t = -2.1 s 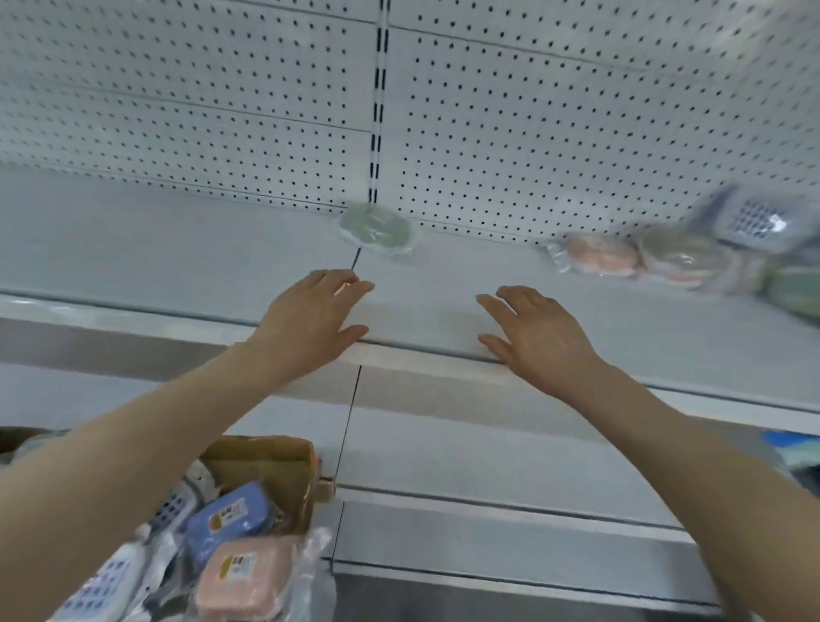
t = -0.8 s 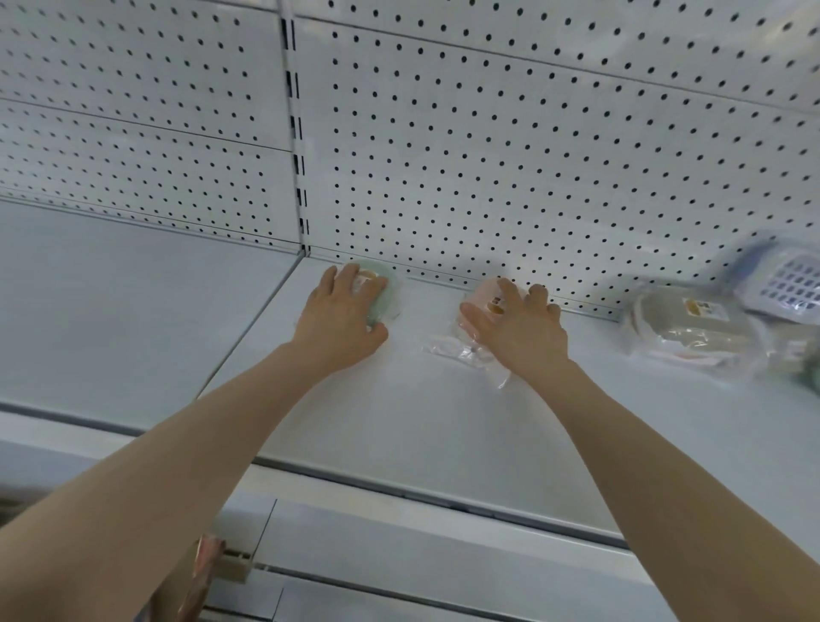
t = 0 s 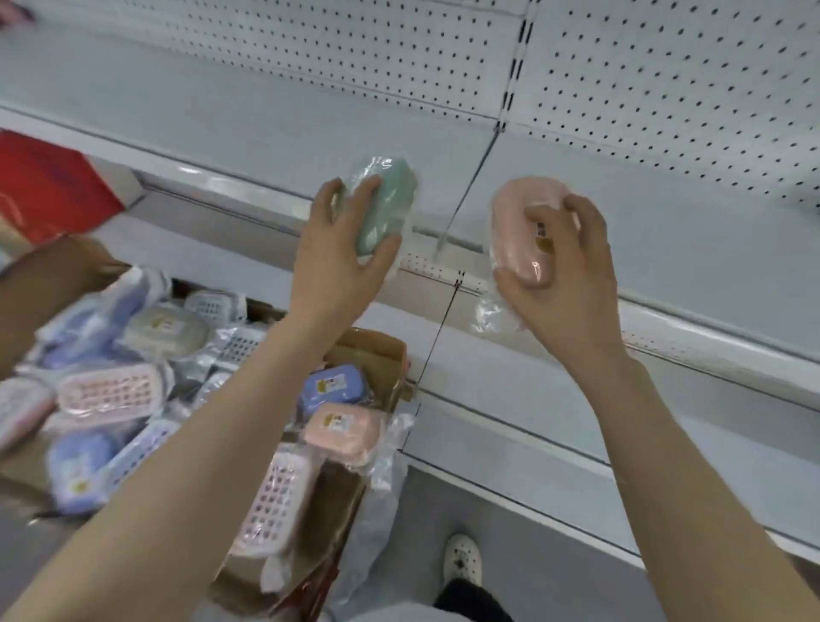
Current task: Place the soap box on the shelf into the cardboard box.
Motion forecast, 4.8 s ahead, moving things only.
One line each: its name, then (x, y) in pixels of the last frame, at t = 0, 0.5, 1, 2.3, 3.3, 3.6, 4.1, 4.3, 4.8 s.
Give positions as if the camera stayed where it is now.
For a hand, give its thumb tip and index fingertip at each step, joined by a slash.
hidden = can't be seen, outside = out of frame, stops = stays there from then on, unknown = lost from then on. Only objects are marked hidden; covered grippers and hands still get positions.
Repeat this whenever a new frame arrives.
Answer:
green soap box: (384, 205) (121, 464) (18, 474) (1, 465) stops
pink soap box: (528, 231) (232, 451) (189, 456) (214, 442) stops
left hand: (392, 234)/(373, 181) (135, 489)/(96, 449) (48, 486)/(2, 467) (360, 489)/(354, 456) outside outside outside outside outside
right hand: (501, 274)/(529, 220) (237, 492)/(246, 432) (215, 494)/(193, 449) (445, 502)/(442, 448) outside outside outside outside outside

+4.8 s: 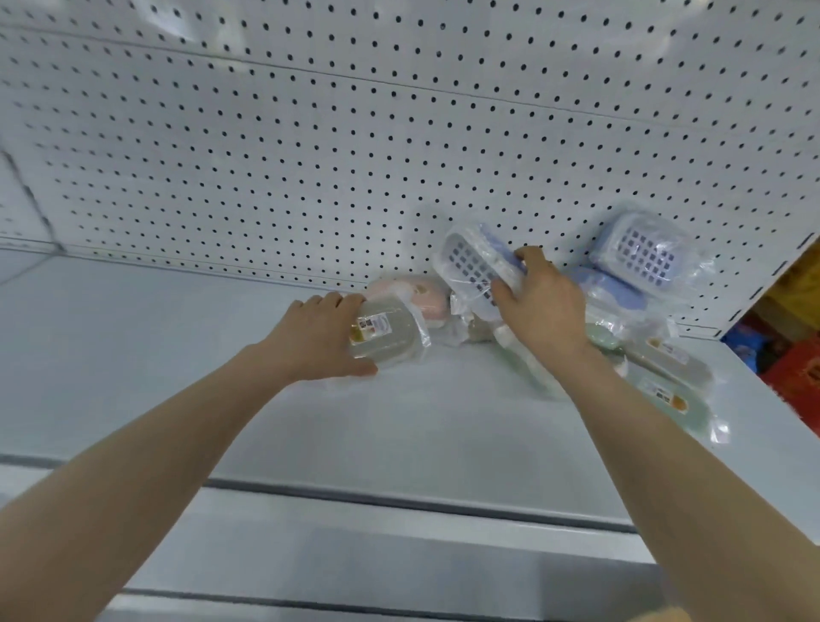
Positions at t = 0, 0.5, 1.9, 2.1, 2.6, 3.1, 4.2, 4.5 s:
grey soap box: (384, 333) (214, 376) outside outside outside hidden hidden hidden
blue and white soap box: (478, 267) (339, 333) outside outside outside outside stops
left hand: (377, 367)/(363, 300) (233, 427)/(162, 368) outside outside outside outside (392, 382)/(395, 328) (417, 336)/(411, 288)
right hand: (500, 281)/(519, 262) (361, 340)/(372, 311) outside outside outside outside (527, 412)/(538, 366) (526, 386)/(545, 355)

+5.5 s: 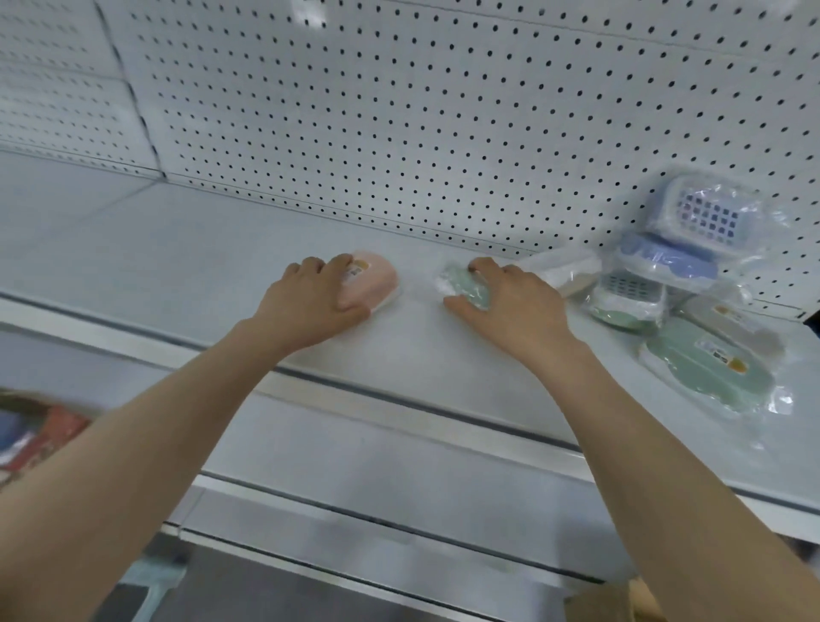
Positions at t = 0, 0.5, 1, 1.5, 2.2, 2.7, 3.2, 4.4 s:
pink soap box: (364, 283) (222, 298) outside outside outside outside stops
green soap box: (469, 287) (367, 294) outside outside outside outside stops
green soap box: (711, 365) (711, 365) hidden hidden hidden hidden hidden (683, 361)
left hand: (364, 309)/(346, 257) (227, 332)/(206, 272) outside outside outside outside outside (585, 329)/(585, 285)
right hand: (449, 304)/(476, 273) (341, 320)/(380, 269) outside outside outside outside (106, 449)/(123, 400) (705, 356)/(742, 329)

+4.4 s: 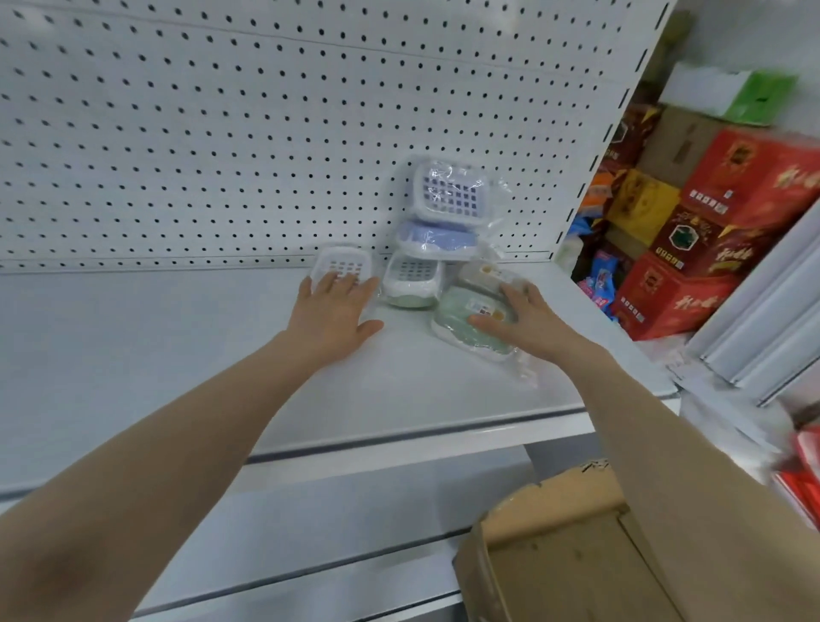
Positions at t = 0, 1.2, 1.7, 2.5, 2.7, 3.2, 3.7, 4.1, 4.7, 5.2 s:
grey soap box: (343, 272) (97, 354) (56, 395) outside outside hidden outside outside outside outside
green soap box: (474, 321) (259, 356) (191, 384) outside outside outside outside outside outside outside
left hand: (379, 321)/(372, 279) (137, 366)/(108, 347) (21, 388)/outside outside unknown
right hand: (470, 317)/(499, 283) (260, 397)/(300, 331) (192, 417)/(220, 348) outside outside outside outside outside outside outside

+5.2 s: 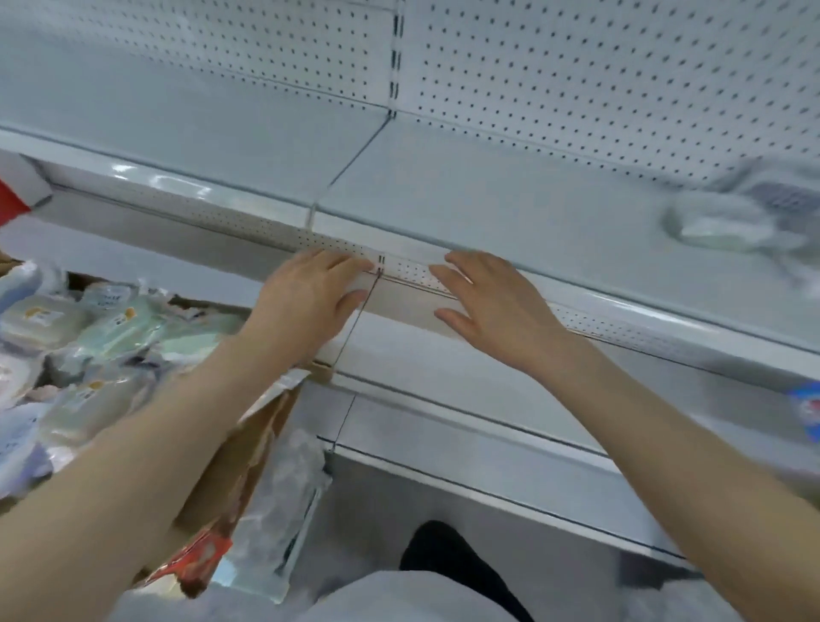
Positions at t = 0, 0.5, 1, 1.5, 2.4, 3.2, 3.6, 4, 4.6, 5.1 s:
green and white soap box: (721, 221) (721, 221) (738, 223) (704, 232) (202, 290) (2, 455) (20, 417) (17, 401) outside outside
grey soap box: outside outside outside (782, 244) (340, 265) (134, 349) (127, 344) (124, 346) (134, 346) (134, 346)
left hand: (356, 295)/(360, 269) (655, 284)/(671, 247) (741, 245)/(731, 187) (716, 254)/(692, 201) (232, 318)/(140, 285) (24, 455)/outside (25, 430)/outside (21, 413)/outside (231, 324)/(230, 296) (494, 277)/(501, 247)
right hand: (445, 314)/(446, 271) (779, 326)/(802, 290) outside (791, 254)/(819, 230) (341, 301)/(351, 239) (143, 366)/(121, 331) (139, 363)/(113, 328) (138, 363)/(117, 326) (323, 303)/(314, 262) (582, 302)/(591, 260)

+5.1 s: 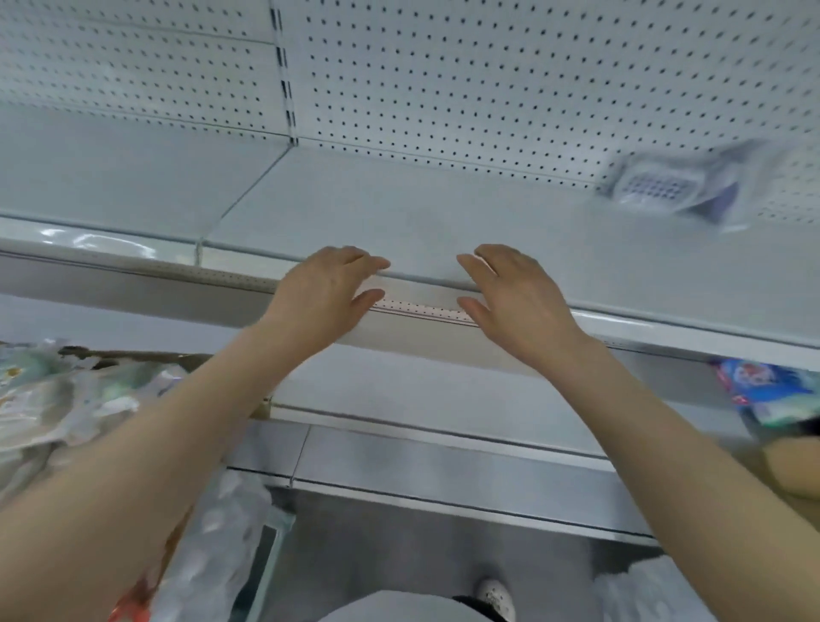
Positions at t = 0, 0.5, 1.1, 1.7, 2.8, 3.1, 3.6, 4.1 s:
blue and white soap box: (657, 186) (657, 186) (669, 185) (669, 216) (142, 412) outside outside outside
blue and white soap box: (739, 183) (739, 183) (730, 195) (754, 234) (286, 327) (33, 483) outside outside
left hand: (376, 293)/(381, 263) (618, 251)/(628, 210) (660, 195)/(671, 151) (676, 228)/(656, 189) (176, 445)/(61, 425) outside outside outside
right hand: (470, 306)/(472, 265) (702, 272)/(717, 234) (759, 198)/(752, 149) (746, 244)/(781, 223) (266, 378)/(286, 306) outside/(17, 462) outside outside

